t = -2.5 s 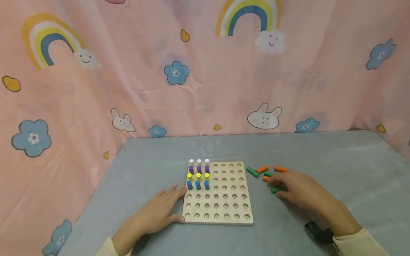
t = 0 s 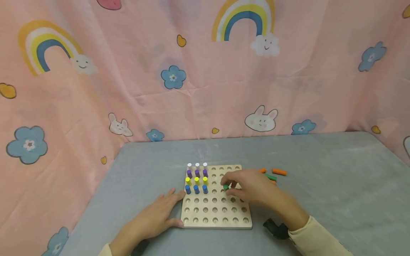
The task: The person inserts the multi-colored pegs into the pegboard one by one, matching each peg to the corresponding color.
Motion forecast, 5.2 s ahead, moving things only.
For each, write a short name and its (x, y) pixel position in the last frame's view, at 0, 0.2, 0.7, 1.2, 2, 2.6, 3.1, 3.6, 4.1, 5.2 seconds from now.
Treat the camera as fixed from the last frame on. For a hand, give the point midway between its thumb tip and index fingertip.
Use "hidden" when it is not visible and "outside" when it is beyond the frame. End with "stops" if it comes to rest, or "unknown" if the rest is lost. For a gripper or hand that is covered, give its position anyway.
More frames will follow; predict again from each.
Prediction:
green peg: (226, 188) (211, 189) (190, 194) (186, 195) stops
green peg: (271, 178) (271, 178) (271, 178) (271, 178) (271, 178) (268, 178) (266, 178) (268, 177) (271, 173) (217, 187)
right hand: (230, 190) (215, 191) (194, 196) (191, 196) (223, 195) (262, 174) (270, 177) (271, 178) (272, 175) (222, 188)

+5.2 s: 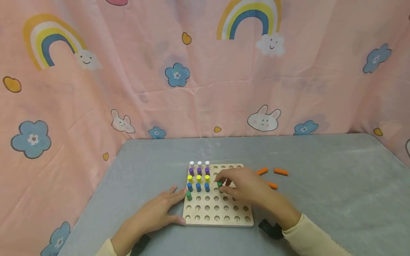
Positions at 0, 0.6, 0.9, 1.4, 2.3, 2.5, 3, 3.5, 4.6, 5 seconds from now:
green peg: (220, 185) (198, 193) stops
green peg: (252, 173) (252, 173) (252, 173) (252, 173) (249, 174) (248, 172) (247, 169) (246, 167) (213, 187) (207, 191)
right hand: (224, 186) (203, 194) (201, 196) (224, 187) (253, 173) (252, 171) (250, 169) (249, 169) (216, 188) (209, 193)

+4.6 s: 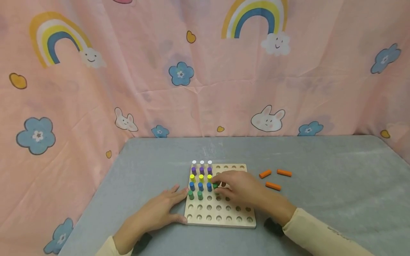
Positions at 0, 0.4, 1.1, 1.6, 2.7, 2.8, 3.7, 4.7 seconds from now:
green peg: (215, 186) (209, 191) (209, 196) stops
orange peg: (274, 186) (274, 186) (274, 186) hidden (272, 189) (272, 188) (271, 183) (210, 191)
right hand: (219, 188) (212, 193) (226, 195) (260, 191) (272, 190) (272, 188) (272, 184) (214, 193)

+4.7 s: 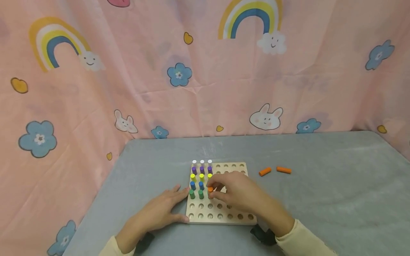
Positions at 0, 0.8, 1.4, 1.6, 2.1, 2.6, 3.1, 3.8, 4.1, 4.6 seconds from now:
orange peg: (211, 190) (190, 201) stops
orange peg: (284, 170) (284, 170) (284, 170) (284, 170) (284, 170) (283, 173) (280, 169) (256, 177) (233, 184) (208, 196)
right hand: (215, 192) (195, 201) (224, 193) (248, 182) (280, 168) (281, 173) (281, 171) (257, 178) (236, 186) (211, 198)

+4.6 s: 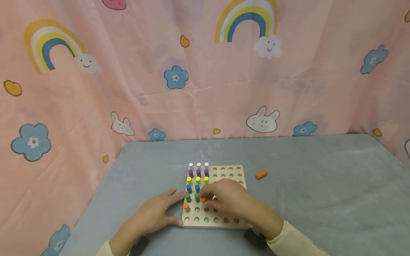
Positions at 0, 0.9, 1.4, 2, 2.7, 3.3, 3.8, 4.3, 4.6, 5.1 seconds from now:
orange peg: (204, 200) (196, 207) stops
orange peg: (261, 174) (261, 174) (261, 174) (261, 174) (261, 175) (258, 177) (255, 174) (253, 174) (240, 183) (215, 197)
right hand: (207, 202) (202, 207) (235, 199) (266, 171) (262, 180) (261, 177) (258, 177) (255, 177) (244, 183) (218, 199)

